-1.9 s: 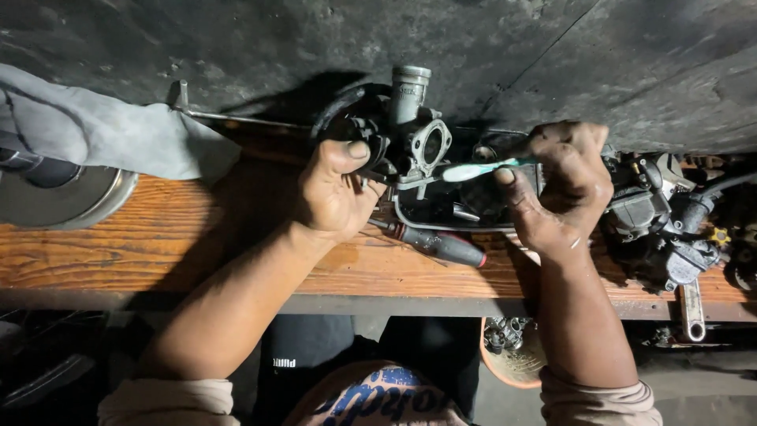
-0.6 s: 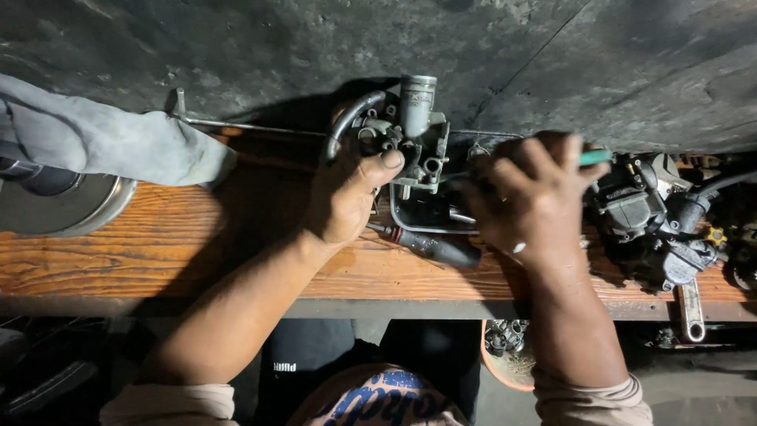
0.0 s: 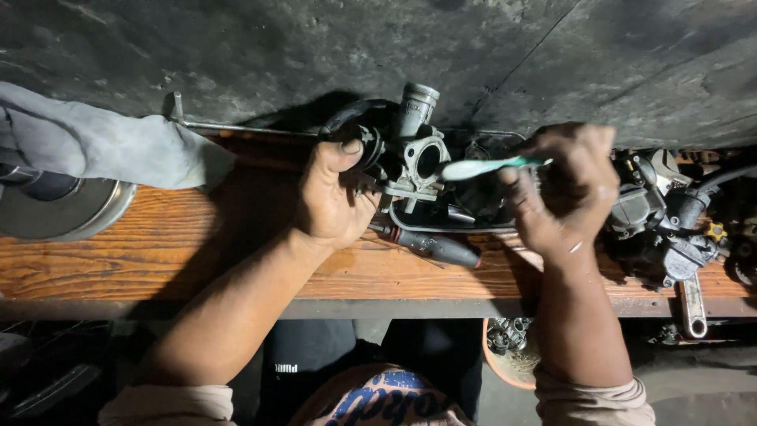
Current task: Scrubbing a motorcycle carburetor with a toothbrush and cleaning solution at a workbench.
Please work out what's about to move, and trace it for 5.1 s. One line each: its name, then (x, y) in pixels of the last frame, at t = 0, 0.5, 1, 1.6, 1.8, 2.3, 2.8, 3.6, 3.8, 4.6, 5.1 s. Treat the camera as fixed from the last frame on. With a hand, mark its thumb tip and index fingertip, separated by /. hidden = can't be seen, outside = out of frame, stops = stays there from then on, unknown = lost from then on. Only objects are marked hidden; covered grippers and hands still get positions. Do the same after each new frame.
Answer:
grey metal carburetor with black hose: (399, 149) (395, 145) (406, 159) (430, 169) (423, 163) (408, 149) (393, 136) (423, 176) (440, 198) (449, 198) (459, 202)
green and white toothbrush: (511, 163) (522, 153) (526, 152) (543, 161) (523, 162) (531, 157) (536, 151) (502, 166) (504, 174) (528, 164) (529, 167)
left hand: (358, 147)/(378, 137) (352, 143)/(374, 136) (368, 151)/(392, 147) (427, 208)/(412, 135) (424, 202)/(399, 130) (406, 180)/(380, 106) (385, 152)/(379, 104) (426, 221)/(391, 140) (439, 244)/(418, 174) (442, 236)/(421, 199) (469, 252)/(439, 207)
right hand: (507, 170)/(522, 157) (518, 162)/(543, 148) (526, 157)/(550, 143) (490, 184)/(506, 159) (488, 168)/(525, 151) (506, 176)/(537, 155) (506, 157)/(543, 147) (483, 170)/(493, 168) (484, 192)/(485, 175) (517, 161)/(525, 171) (528, 173)/(531, 182)

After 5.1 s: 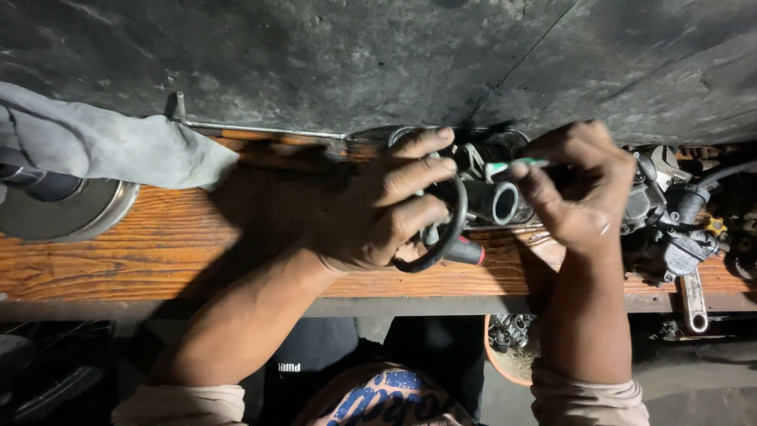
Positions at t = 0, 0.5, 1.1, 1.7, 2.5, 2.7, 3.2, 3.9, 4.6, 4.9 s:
grey metal carburetor with black hose: (461, 199) (424, 170) (446, 177) (442, 185) (424, 177) (424, 178) (415, 173) (415, 173) (415, 159) (433, 182)
green and white toothbrush: (530, 163) (552, 155) (562, 154) (548, 154) (551, 153) (517, 171) (518, 169) (518, 170) (562, 144) (534, 158)
left hand: (472, 249)/(442, 204) (431, 206)/(403, 149) (442, 200)/(445, 159) (448, 210)/(442, 158) (425, 214)/(421, 134) (420, 216)/(417, 128) (400, 192)/(404, 112) (399, 177)/(403, 141) (412, 200)/(387, 119) (433, 222)/(421, 156)
right hand: (529, 170)/(532, 178) (451, 191)/(473, 188) (532, 157)/(559, 142) (533, 164)/(548, 150) (536, 159)/(558, 148) (508, 176)/(525, 169) (521, 176)/(538, 170) (519, 195)/(532, 168) (554, 144)/(576, 135) (517, 167)/(531, 159)

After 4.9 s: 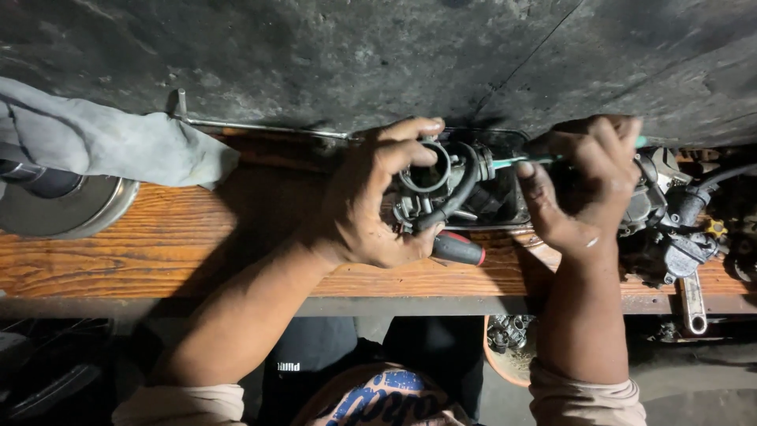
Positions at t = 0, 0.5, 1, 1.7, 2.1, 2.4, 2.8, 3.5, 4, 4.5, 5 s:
grey metal carburetor with black hose: (438, 181) (448, 180) (445, 179) (426, 190) (425, 187) (422, 186) (407, 148) (403, 150) (387, 139) (388, 139) (394, 134)
green and white toothbrush: (538, 159) (528, 153) (533, 154) (515, 165) (531, 159) (581, 147) (536, 141) (603, 142) (512, 142) (509, 151) (523, 145)
left hand: (437, 222)/(427, 155) (454, 231)/(447, 139) (392, 161)/(400, 95) (423, 243)/(422, 143) (432, 240)/(422, 132) (428, 233)/(418, 128) (404, 194)/(381, 104) (418, 190)/(383, 87) (422, 191)/(361, 101) (423, 194)/(363, 108) (427, 190)/(364, 108)
right hand: (522, 167)/(535, 160) (521, 163)/(528, 154) (529, 162)/(534, 154) (513, 171)/(521, 158) (537, 157)/(533, 152) (591, 155)/(599, 137) (521, 145)/(544, 136) (497, 163)/(500, 136) (512, 150)/(515, 141) (507, 157)/(509, 140) (514, 147)/(527, 139)

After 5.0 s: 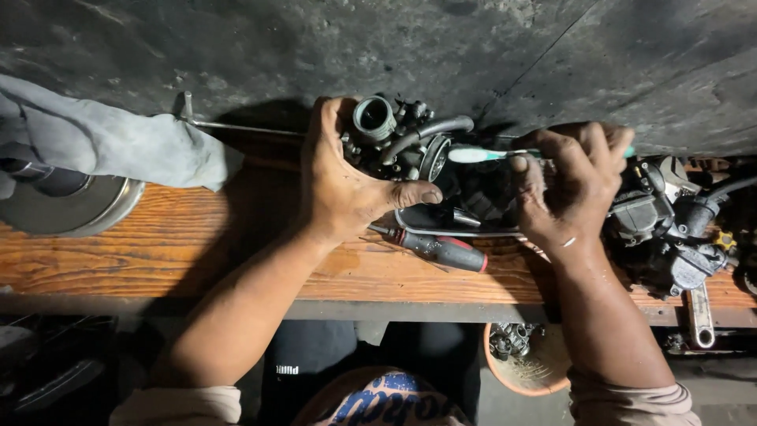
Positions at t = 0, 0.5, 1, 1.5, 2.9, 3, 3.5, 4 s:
grey metal carburetor with black hose: (397, 140) (398, 142) (404, 145) (397, 141) (416, 149) stops
green and white toothbrush: (528, 153) (510, 164) (510, 162) (516, 167) (520, 170) (527, 164) (505, 172) (513, 178)
left hand: (430, 196)/(368, 113) (434, 197)/(366, 110) (438, 197)/(373, 116) (434, 195)/(363, 109) (448, 198)/(386, 119) stops
right hand: (518, 154)/(532, 146) (502, 174)/(508, 153) (507, 165)/(512, 156) (509, 171)/(513, 155) (517, 205)/(525, 147) (527, 167)/(535, 149) (503, 178)/(508, 186) (505, 174)/(507, 166)

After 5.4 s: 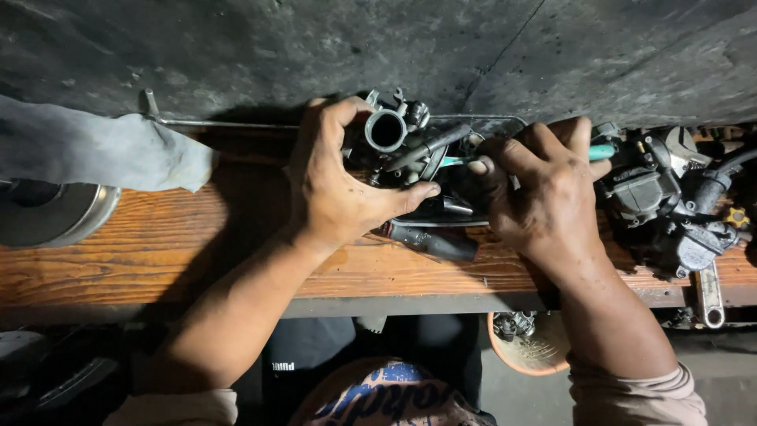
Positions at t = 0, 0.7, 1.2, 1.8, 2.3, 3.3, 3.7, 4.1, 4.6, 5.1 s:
grey metal carburetor with black hose: (400, 144) (370, 116) (373, 128) (364, 121) (364, 121) (389, 138) (403, 143) (395, 136) stops
green and white toothbrush: (491, 159) (509, 140) (490, 132) (494, 127) (501, 134) (509, 154) (525, 150) (531, 147) (522, 151) (508, 155)
left hand: (434, 187)/(365, 111) (383, 169)/(337, 80) (403, 179)/(351, 94) (385, 173)/(342, 91) (371, 171)/(336, 90) (426, 189)/(360, 130) (425, 176)/(381, 113) (420, 172)/(385, 129) (418, 178)/(384, 133) (415, 180)/(382, 136)
right hand: (483, 159)/(496, 171) (503, 149)/(517, 129) (506, 162)/(493, 135) (516, 142)/(502, 117) (515, 172)/(524, 124) (492, 167)/(545, 171) (508, 156)/(530, 139) (521, 149)/(545, 134) (511, 150)/(550, 157) (500, 156)/(524, 156)

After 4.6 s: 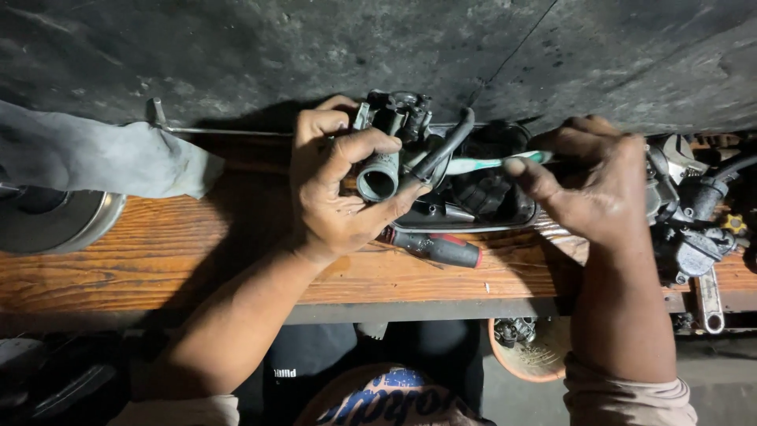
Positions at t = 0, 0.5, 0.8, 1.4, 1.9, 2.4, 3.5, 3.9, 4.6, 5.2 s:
green and white toothbrush: (523, 159) (509, 162) (529, 156) (500, 171) (500, 172) (509, 167) (512, 160) (524, 153) (545, 149) (514, 165)
left hand: (422, 185)/(389, 141) (419, 187)/(387, 145) (415, 187)/(384, 143) (408, 186)/(375, 144) (411, 184)/(375, 145) (410, 184)/(380, 142) (414, 179)/(384, 127) (431, 203)/(391, 109) (413, 185)/(356, 107) (416, 186)/(380, 129)
right hand: (512, 158)/(550, 164) (501, 164)/(525, 164) (521, 154)/(577, 186) (495, 169)/(516, 192) (494, 172)/(513, 198) (498, 167)/(556, 195) (500, 164)/(520, 162) (516, 154)/(526, 155) (538, 154)/(570, 179) (509, 173)/(522, 160)

